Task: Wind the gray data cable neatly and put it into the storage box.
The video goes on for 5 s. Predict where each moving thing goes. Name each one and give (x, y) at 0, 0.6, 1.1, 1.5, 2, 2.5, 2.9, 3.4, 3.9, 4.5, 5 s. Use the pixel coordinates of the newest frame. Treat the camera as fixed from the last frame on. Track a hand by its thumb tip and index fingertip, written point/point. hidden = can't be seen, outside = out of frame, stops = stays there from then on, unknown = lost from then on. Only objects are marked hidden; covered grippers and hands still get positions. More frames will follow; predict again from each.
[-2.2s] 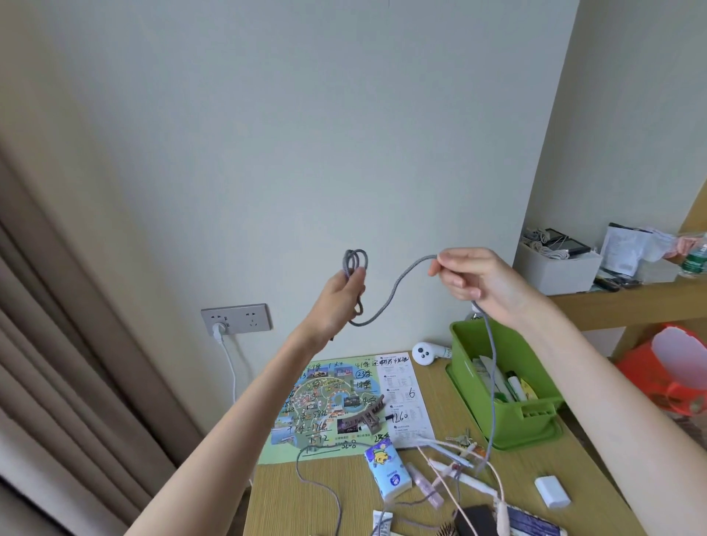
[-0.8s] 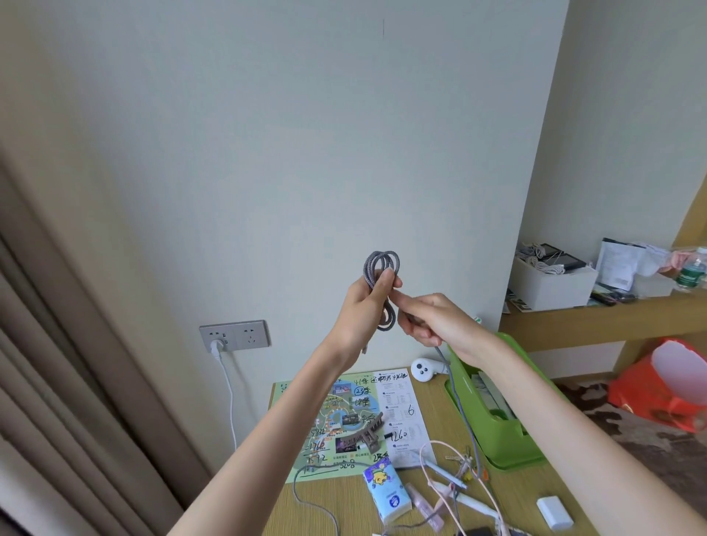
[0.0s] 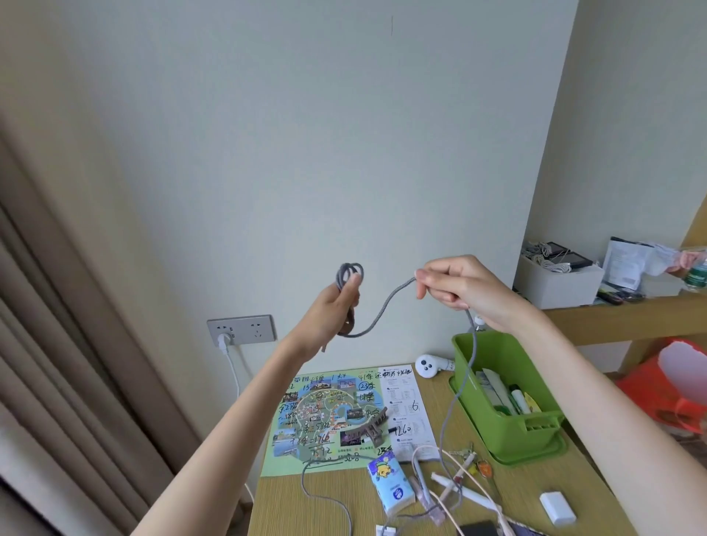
gray braided data cable: (350, 296) (390, 317) (373, 292) (372, 288) (311, 273) (347, 304) (377, 324) (355, 290) (366, 289) (315, 279) (359, 315)
left hand: (358, 273)/(353, 304) (411, 299)/(397, 327) (376, 269)/(394, 286) (378, 270)/(388, 285) (310, 246)/(323, 269) (349, 275)/(356, 306) (401, 308)/(389, 334) (356, 267)/(374, 290) (378, 272)/(381, 293) (322, 259)/(322, 280) (371, 284)/(363, 319)
right hand: (416, 271)/(421, 297) (400, 258)/(417, 285) (391, 283)/(402, 316) (380, 289)/(396, 323) (407, 322)/(425, 333) (396, 264)/(388, 283) (380, 264)/(376, 281) (388, 280)/(386, 309) (372, 290)/(389, 327) (403, 315)/(428, 329) (404, 271)/(407, 290)

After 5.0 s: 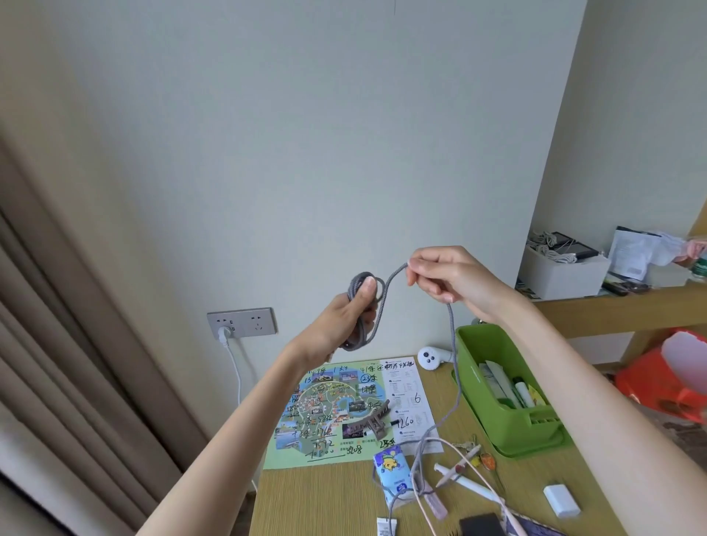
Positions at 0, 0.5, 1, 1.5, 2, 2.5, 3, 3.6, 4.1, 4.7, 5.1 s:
gray braided data cable: (362, 309) (376, 293) (369, 285) (318, 276) (356, 308) (369, 301) (358, 285) (335, 272) (338, 307) (386, 325) (365, 288)
left hand: (375, 278)/(366, 314) (390, 270)/(392, 298) (381, 259)/(386, 286) (322, 243)/(329, 265) (376, 282)/(372, 315) (391, 272)/(382, 302) (368, 253)/(388, 266) (344, 242)/(347, 266) (347, 285)/(341, 314) (417, 316)/(394, 335) (377, 268)/(394, 279)
right hand: (409, 263)/(413, 284) (403, 267)/(406, 296) (381, 292)/(391, 330) (410, 308)/(429, 324) (405, 269)/(399, 286) (395, 250)/(398, 267) (387, 291)/(403, 318) (395, 318)/(417, 339) (418, 316)/(415, 331) (391, 266)/(394, 281) (394, 277)/(400, 310)

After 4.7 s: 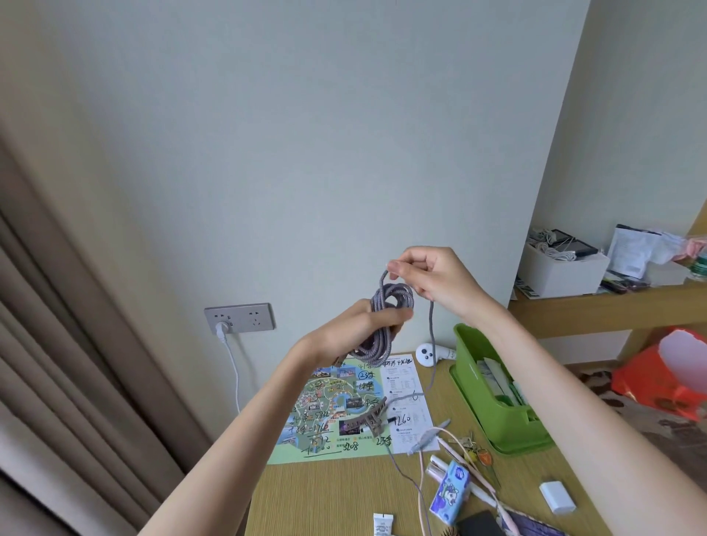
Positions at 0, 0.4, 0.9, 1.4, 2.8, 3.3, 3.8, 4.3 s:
gray braided data cable: (383, 323) (363, 284) (331, 266) (348, 299) (316, 265) (357, 306) (369, 294) (353, 280)
left hand: (415, 313)/(392, 333) (375, 264)/(392, 276) (339, 237)/(351, 256) (363, 273)/(363, 304) (326, 236)/(335, 256) (384, 269)/(367, 314) (391, 265)/(395, 297) (361, 243)/(378, 273)
right hand: (389, 263)/(392, 278) (392, 274)/(397, 307) (393, 301)/(409, 322) (402, 276)/(407, 296) (392, 293)/(418, 319) (393, 258)/(400, 282) (403, 254)/(405, 287) (370, 283)/(380, 323)

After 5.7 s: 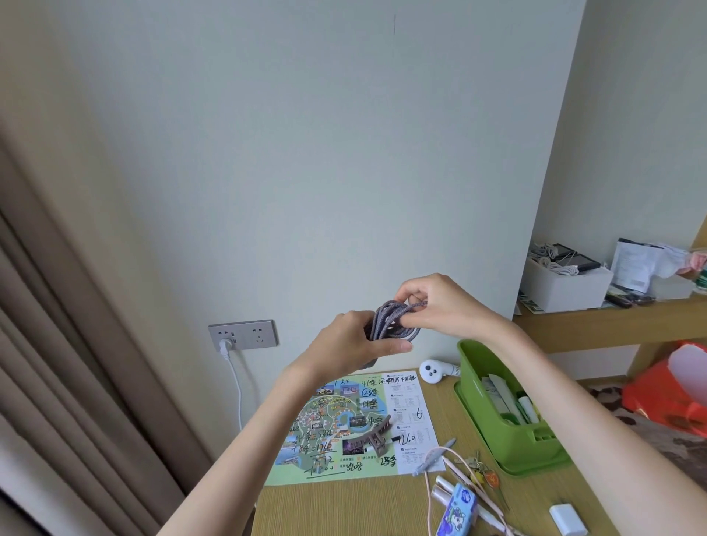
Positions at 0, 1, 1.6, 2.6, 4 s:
gray braided data cable: (391, 323) (371, 305) (359, 308) (380, 300) (538, 408)
left hand: (414, 346)/(392, 343) (390, 305)/(350, 302) (374, 295)/(354, 301) (401, 316)/(372, 291) (552, 397)/(555, 404)
right hand: (399, 321)/(396, 313) (379, 330)/(373, 337) (392, 305)/(381, 300) (386, 302)/(392, 302) (553, 421)/(535, 399)

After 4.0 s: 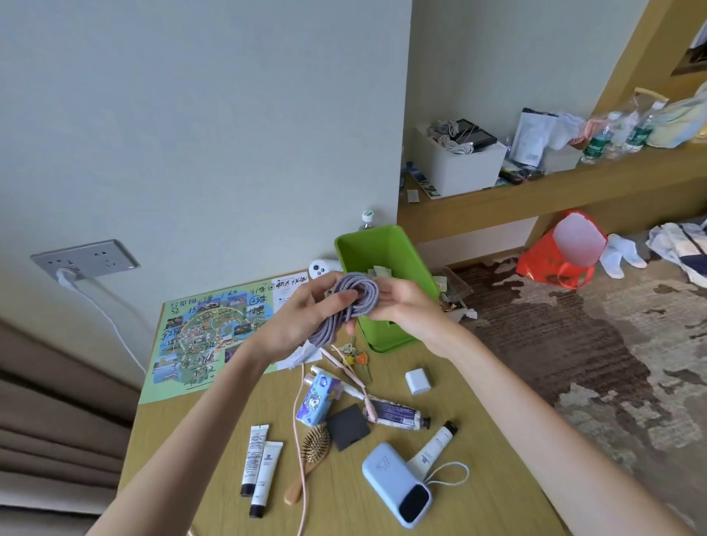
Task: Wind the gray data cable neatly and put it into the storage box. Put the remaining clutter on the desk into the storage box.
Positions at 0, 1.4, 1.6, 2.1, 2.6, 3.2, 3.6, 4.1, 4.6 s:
gray braided data cable: (346, 304) (396, 282) (399, 307) stops
blue cartoon tissue pack: (318, 399) (318, 399) (318, 399) (318, 399) (323, 387) (326, 415) (340, 452) (346, 468) (343, 454)
purple cream tube: (395, 414) (395, 414) (395, 414) (395, 414) (385, 407) (399, 385) (417, 366) (415, 401) (431, 428)
dark gray square case: (348, 427) (348, 427) (348, 427) (348, 427) (348, 427) (348, 427) (348, 427) (360, 423) (353, 402)
left hand: (355, 292)/(360, 298) (395, 289)/(383, 275) (380, 307)/(387, 301) (336, 294)/(337, 291) (328, 379)/(312, 368) (333, 373)/(327, 388) (368, 429)/(345, 390) (365, 439)/(348, 394) (364, 415)/(339, 395)
right hand: (364, 313)/(352, 294) (411, 277)/(410, 272) (414, 293)/(413, 299) (383, 302)/(379, 298) (382, 409)/(385, 392) (406, 389)/(398, 375) (411, 372)/(418, 344) (411, 419)/(407, 395) (443, 436)/(434, 426)

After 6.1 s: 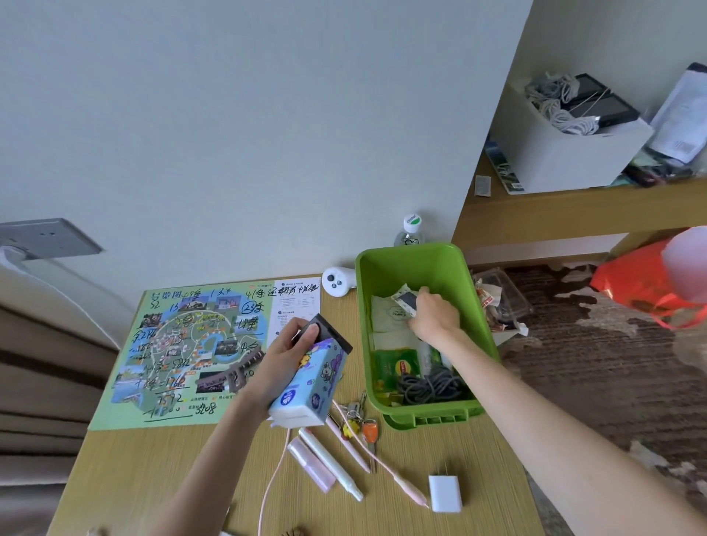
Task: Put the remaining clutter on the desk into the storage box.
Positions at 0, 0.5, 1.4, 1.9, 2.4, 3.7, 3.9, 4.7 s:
blue cartoon tissue pack: (309, 384) (363, 342) (352, 295) (405, 290) (387, 310) stops
purple cream tube: (412, 302) hidden hidden hidden hidden (422, 317) stops
white tube with black cap: (407, 298) (426, 332) stops
dark gray square case: (329, 334) (379, 285) (394, 301) hidden hidden (409, 312) stops
gray-blue pen: (313, 394) (313, 394) (313, 394) (313, 394) (313, 394) (279, 408) (261, 404) (299, 427)
pink pen: (348, 444) (348, 444) (348, 444) (348, 444) (348, 444) (323, 413) (323, 413) (340, 427)
white marker pen: (331, 464) (331, 464) (331, 464) (331, 464) (331, 464) (331, 464) (331, 464) (337, 440)
left hand: (318, 327)/(316, 343) (362, 279)/(365, 294) (333, 254)/(334, 273) (379, 260)/(374, 269) (356, 301)/(352, 296) (267, 419)/(253, 434) (260, 414)/(240, 451) (308, 444)/(291, 469)
right hand: (414, 319)/(422, 303) (389, 298)/(388, 300) (414, 304)/(398, 297) (408, 297)/(419, 282) (396, 312)/(407, 302) (334, 421)/(332, 410) (328, 419)/(332, 412) (342, 451)/(349, 444)

